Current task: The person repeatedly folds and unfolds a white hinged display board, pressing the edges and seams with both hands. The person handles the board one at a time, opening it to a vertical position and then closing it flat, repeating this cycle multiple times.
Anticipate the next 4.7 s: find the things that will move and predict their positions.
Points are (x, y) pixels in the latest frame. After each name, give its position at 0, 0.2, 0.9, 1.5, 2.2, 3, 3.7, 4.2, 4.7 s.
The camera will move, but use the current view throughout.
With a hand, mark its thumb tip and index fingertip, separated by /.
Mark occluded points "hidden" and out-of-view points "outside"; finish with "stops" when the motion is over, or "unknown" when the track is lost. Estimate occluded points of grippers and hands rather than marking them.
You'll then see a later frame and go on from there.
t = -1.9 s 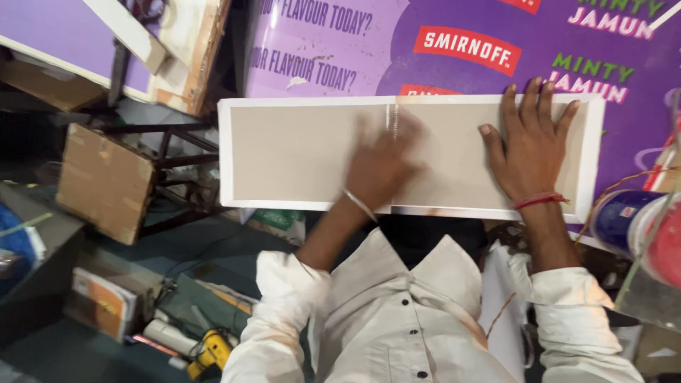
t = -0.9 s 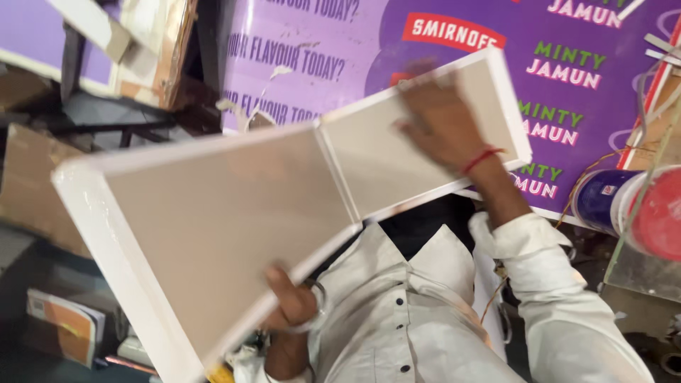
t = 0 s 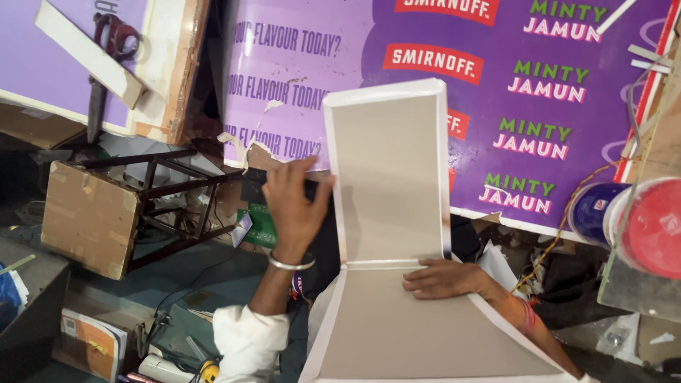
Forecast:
white-edged grey hinged board: (394, 263) (394, 258) (391, 263) (392, 258) (391, 254) (396, 271) (396, 275) (381, 163) (401, 86)
left hand: (328, 176)/(308, 156) (355, 171)/(325, 128) (352, 166)/(322, 105) (353, 164)/(328, 101) (358, 128)/(342, 96) (410, 142)/(393, 99) (306, 376)/(341, 323) (276, 144)/(255, 110) (358, 170)/(355, 140)
right hand: (429, 299)/(409, 292) (479, 326)/(434, 295) (427, 138)/(445, 99) (426, 136)/(450, 95) (424, 129)/(446, 73) (427, 151)/(432, 118) (423, 143)/(435, 112) (517, 116)/(519, 116) (409, 266)/(411, 232)

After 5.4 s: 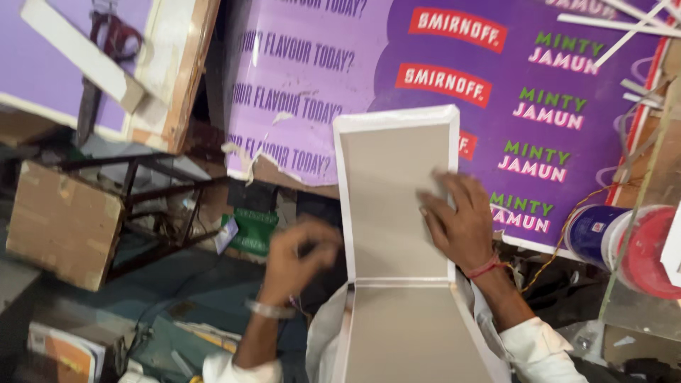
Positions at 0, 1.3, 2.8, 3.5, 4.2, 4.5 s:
white-edged grey hinged board: (402, 282) (393, 280) (393, 271) (386, 282) (403, 298) (403, 304)
left hand: (335, 263)/(338, 244) (352, 111)/(331, 110) (347, 162)/(332, 115) (355, 151)/(332, 102) (369, 200)/(348, 153) (395, 184)/(376, 146)
right hand: (429, 207)/(426, 191) (429, 202)/(422, 169) (431, 149)/(450, 113) (426, 157)/(448, 106) (422, 168)/(424, 147) (427, 179)/(429, 151)

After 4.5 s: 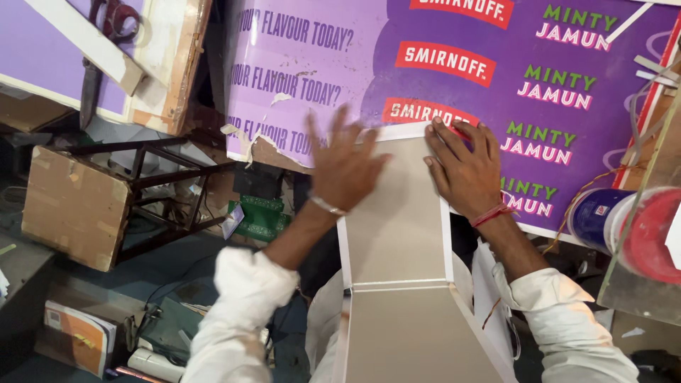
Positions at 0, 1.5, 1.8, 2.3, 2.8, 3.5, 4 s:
white-edged grey hinged board: (400, 285) (412, 279) (411, 277) (419, 278) (424, 282) (391, 256) hidden
left hand: (394, 163)/(375, 124) (332, 157)/(333, 159) (338, 157)/(336, 151) (412, 151)/(404, 150) (445, 147)/(437, 150) (338, 199)/(338, 189) unknown
right hand: (427, 158)/(430, 129) (457, 144)/(463, 131) (455, 149)/(457, 154) (458, 154)/(458, 153) (462, 155)/(461, 155) (506, 180)/(485, 147) (577, 301)/(595, 295)

